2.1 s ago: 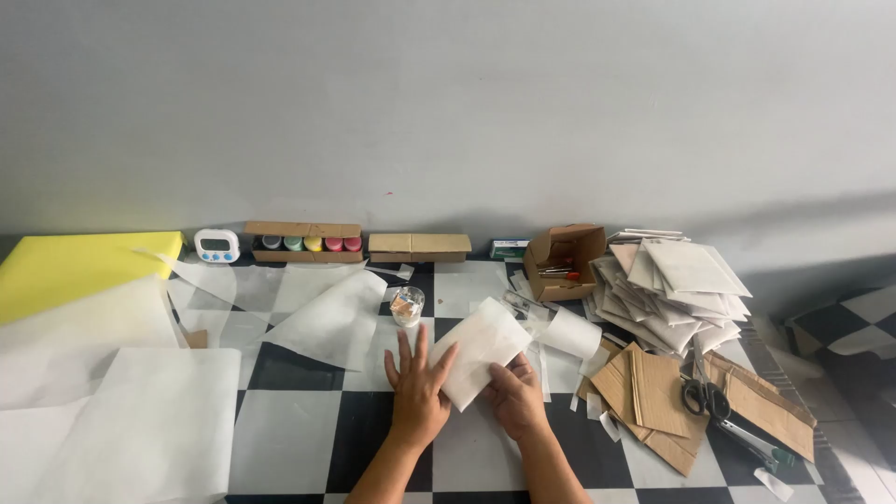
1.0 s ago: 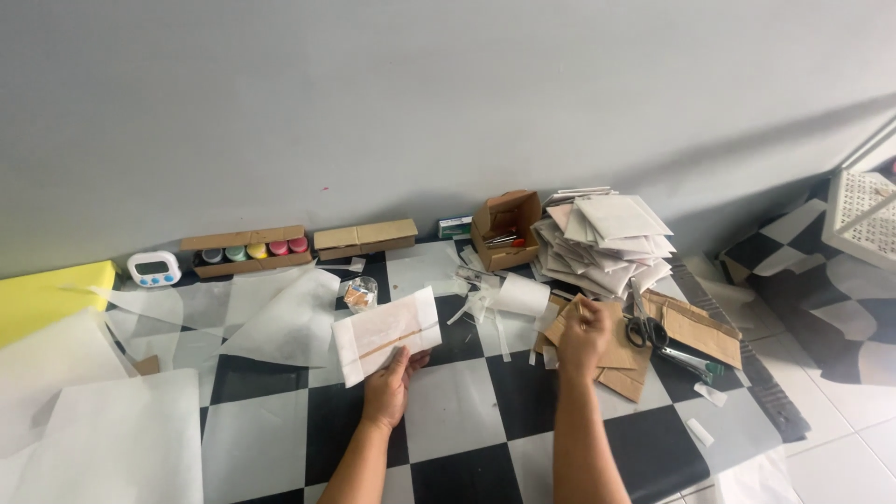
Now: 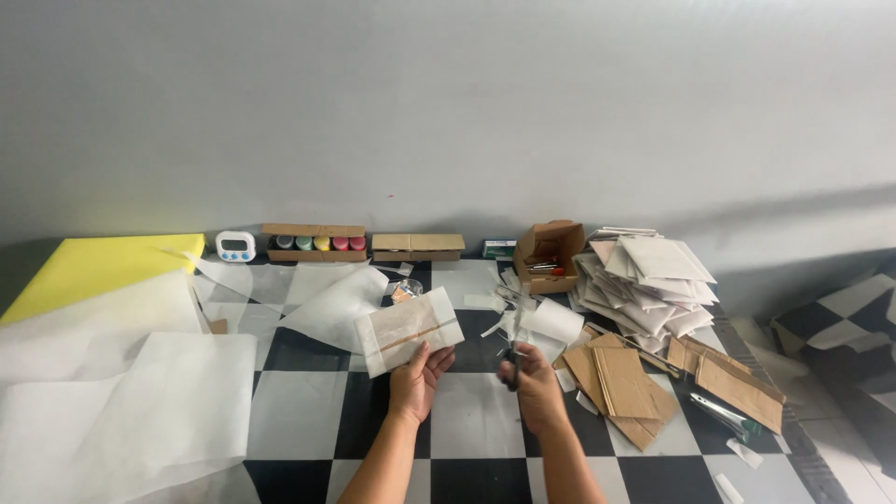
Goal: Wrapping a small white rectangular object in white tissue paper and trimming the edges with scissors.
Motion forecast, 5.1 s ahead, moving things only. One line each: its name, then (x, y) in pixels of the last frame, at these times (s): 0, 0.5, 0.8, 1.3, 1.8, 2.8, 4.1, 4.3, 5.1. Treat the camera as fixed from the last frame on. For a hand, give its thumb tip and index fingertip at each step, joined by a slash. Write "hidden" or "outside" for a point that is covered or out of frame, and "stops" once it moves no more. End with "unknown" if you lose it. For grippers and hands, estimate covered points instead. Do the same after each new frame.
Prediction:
small packet wrapped in white tissue paper: (409, 330) (370, 324) (373, 322) (366, 324) (367, 329) (368, 329) (383, 327) (396, 331) (404, 335)
black-handled scissors: (515, 344) (455, 350) (456, 351) (456, 354) (437, 360) (433, 364) (435, 362) (443, 361) (450, 360)
left hand: (427, 343)/(432, 332) (389, 336)/(394, 323) (388, 336)/(391, 322) (382, 334)/(386, 320) (389, 336)/(394, 320) (389, 337)/(391, 324) (404, 339)/(400, 326) (414, 344)/(419, 336) (425, 349)/(432, 341)
right hand: (502, 366)/(511, 348) (463, 375)/(464, 344) (466, 377)/(463, 344) (468, 382)/(462, 347) (452, 388)/(444, 358) (433, 393)/(434, 364) (434, 393)/(438, 368) (435, 386)/(441, 362) (441, 380)/(451, 358)

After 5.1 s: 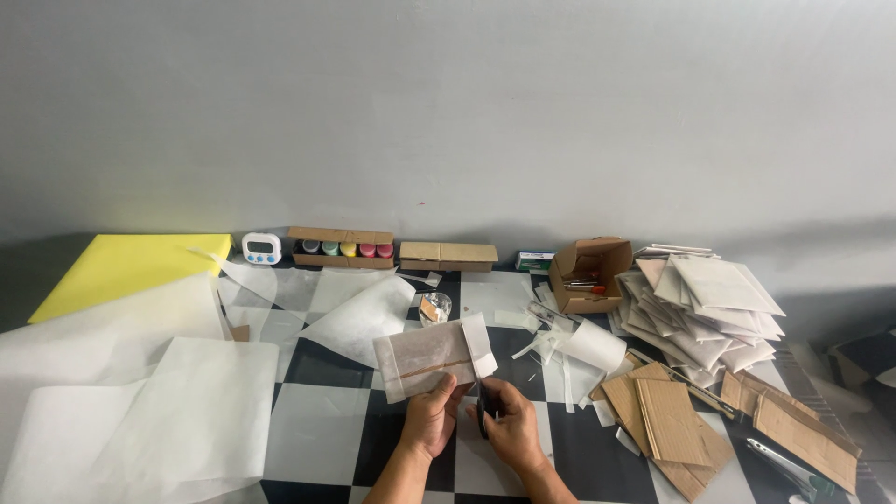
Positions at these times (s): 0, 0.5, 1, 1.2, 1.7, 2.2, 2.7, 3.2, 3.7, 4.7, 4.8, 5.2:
small packet wrapped in white tissue paper: (431, 357) (433, 357) (435, 353) (465, 340) (464, 345) (464, 348) (464, 350) (462, 349) (460, 351) (458, 348) (457, 347) (463, 354)
black-handled scissors: (480, 391) (482, 388) (484, 387) (510, 374) (510, 369) (513, 367) (512, 369) (512, 373) (512, 372) (524, 365) (515, 367) (511, 371)
left hand: (453, 374)/(461, 365) (456, 375)/(464, 367) (446, 373)/(454, 358) (407, 358)/(414, 329) (428, 360)/(429, 341) (433, 359)/(430, 343) (431, 360)/(427, 340) (428, 359)/(423, 338) (428, 360)/(422, 339) (423, 358)/(416, 338) (422, 357)/(415, 337) (429, 360)/(423, 340)
right hand: (468, 408)/(480, 385) (470, 408)/(495, 397) (474, 401)/(503, 401) (500, 390)/(518, 382) (502, 389)/(519, 369) (506, 387)/(524, 366) (501, 388)/(525, 368) (500, 390)/(520, 371) (503, 390)/(521, 371) (511, 388)/(530, 368) (504, 392)/(525, 371) (500, 392)/(519, 371)

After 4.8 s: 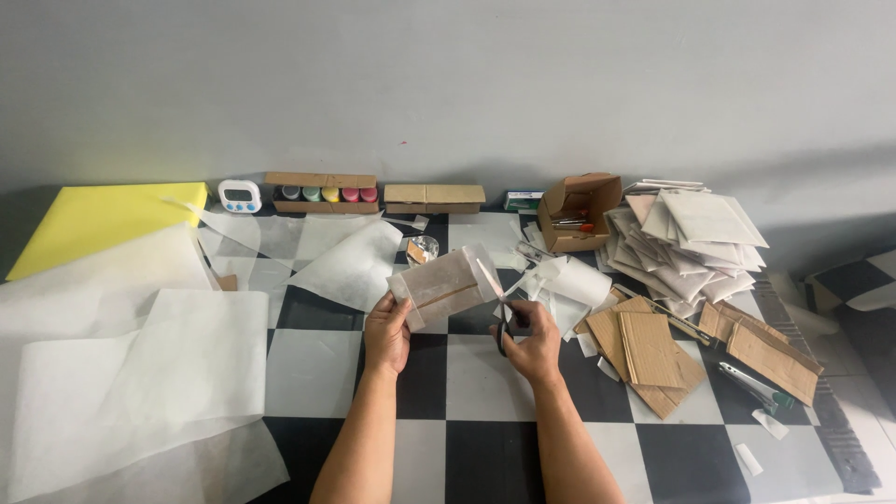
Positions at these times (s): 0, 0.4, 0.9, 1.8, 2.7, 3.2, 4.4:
small packet wrapped in white tissue paper: (445, 287) (451, 294) (449, 290) (451, 292) (440, 281) (442, 282) (464, 309)
black-handled scissors: (503, 304) (501, 307) (501, 307) (503, 308) (534, 297) (550, 289) (531, 298)
left hand: (410, 298)/(403, 279) (418, 301)/(412, 281) (415, 301)/(409, 282) (418, 302)/(410, 282) (411, 295)/(402, 279) (411, 297)/(403, 281) (437, 316)/(432, 290)
right hand: (491, 328)/(512, 307) (488, 328)/(506, 308) (492, 331)/(506, 310) (495, 330)/(505, 309) (527, 320)/(539, 302) (529, 303)/(553, 294) (503, 322)/(525, 289)

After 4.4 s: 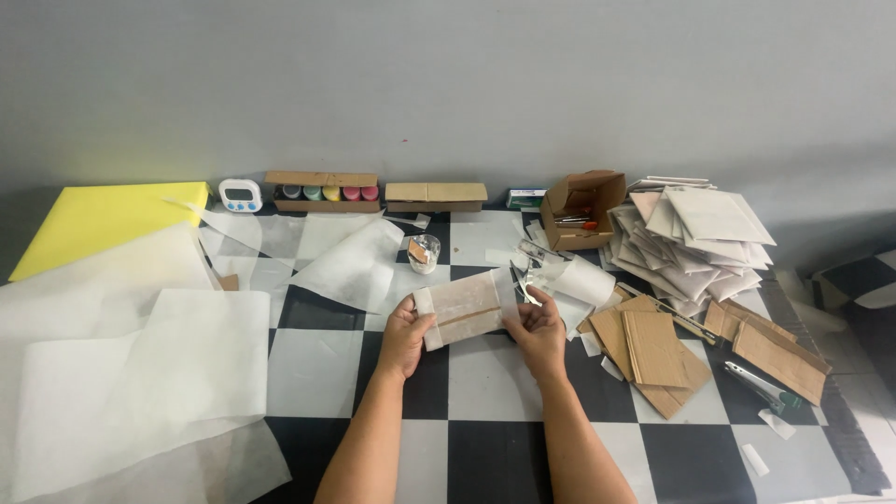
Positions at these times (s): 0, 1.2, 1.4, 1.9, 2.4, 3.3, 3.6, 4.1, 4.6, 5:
small packet wrapped in white tissue paper: (466, 308) (489, 292) (462, 304) (413, 285) (414, 286) (407, 294) (404, 293) (406, 294) (408, 294) (414, 295)
black-handled scissors: (524, 290) (524, 290) (524, 290) (532, 303) (537, 306) (500, 325) (496, 330) stops
left hand: (439, 315)/(434, 289) (463, 330)/(462, 293) (476, 312)/(473, 333) (425, 290)/(416, 293) (418, 296)/(412, 285) (412, 304)/(404, 280) (408, 303)/(401, 277) (409, 306)/(401, 280) (407, 306)/(401, 279) (413, 308)/(410, 282)
right hand: (506, 321)/(528, 287) (510, 312)/(530, 299) (487, 325)/(504, 313) (528, 324)/(542, 309) (531, 334)/(550, 311) (495, 359)/(502, 317) (493, 363)/(497, 324) stops

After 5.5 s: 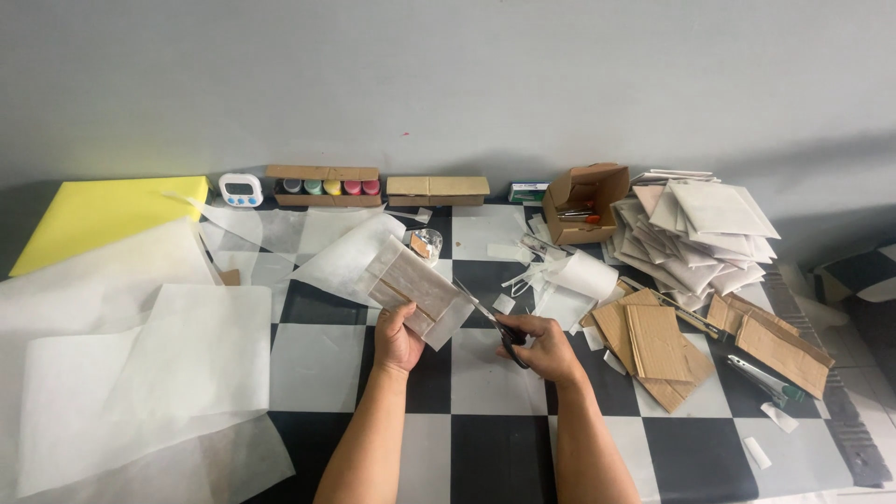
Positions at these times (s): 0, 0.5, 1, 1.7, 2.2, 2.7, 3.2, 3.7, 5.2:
small packet wrapped in white tissue paper: (419, 291) (416, 291) (407, 290) (412, 290) (422, 292) (428, 293) (434, 292) (419, 284) (415, 270)
black-handled scissors: (498, 325) (497, 326) (497, 327) (496, 325) (496, 323) (499, 321) (497, 310) (511, 301) (494, 353)
left hand: (414, 303)/(412, 278) (415, 304)/(412, 280) (410, 302)/(403, 276) (412, 302)/(406, 277) (418, 305)/(413, 281) (424, 301)/(422, 278) (437, 302)/(438, 290) (423, 294)/(428, 285) (407, 281)/(406, 283)
right hand: (494, 353)/(495, 318) (495, 354)/(496, 319) (494, 356)/(497, 320) (494, 352)/(495, 320) (492, 350)/(494, 316) (491, 345)/(496, 311) (486, 339)/(493, 310) (501, 323)/(506, 297) (496, 376)/(490, 349)

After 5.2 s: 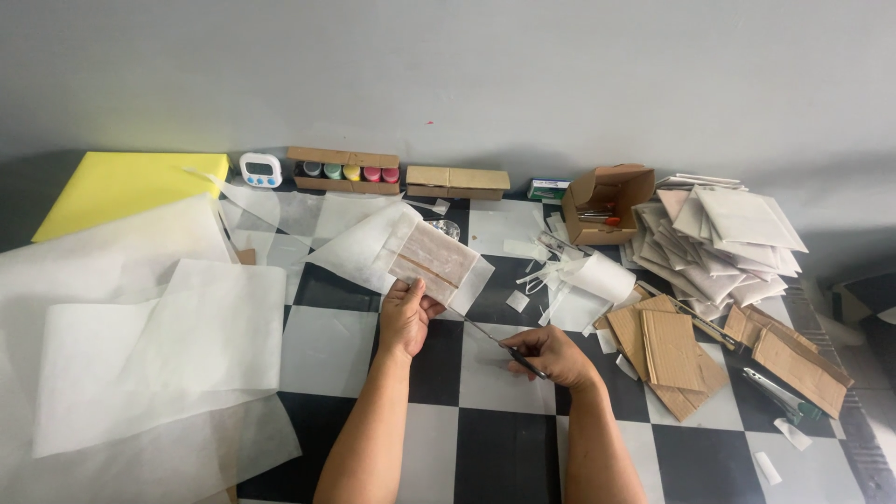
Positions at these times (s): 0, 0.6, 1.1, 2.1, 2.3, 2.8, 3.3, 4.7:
small packet wrapped in white tissue paper: (433, 260) (434, 261) (437, 262) (436, 262) (419, 261) (413, 263) (406, 262) (403, 262)
black-handled scissors: (505, 349) (507, 347) (508, 349) (506, 344) (510, 333) (498, 315) (501, 314) (494, 317)
right hand: (507, 372)/(502, 345) (508, 373)/(502, 346) (507, 374)/(502, 347) (505, 370)/(501, 343) (510, 359)/(510, 330) (497, 340)/(502, 304) (499, 337)/(509, 303) (496, 344)/(501, 309)

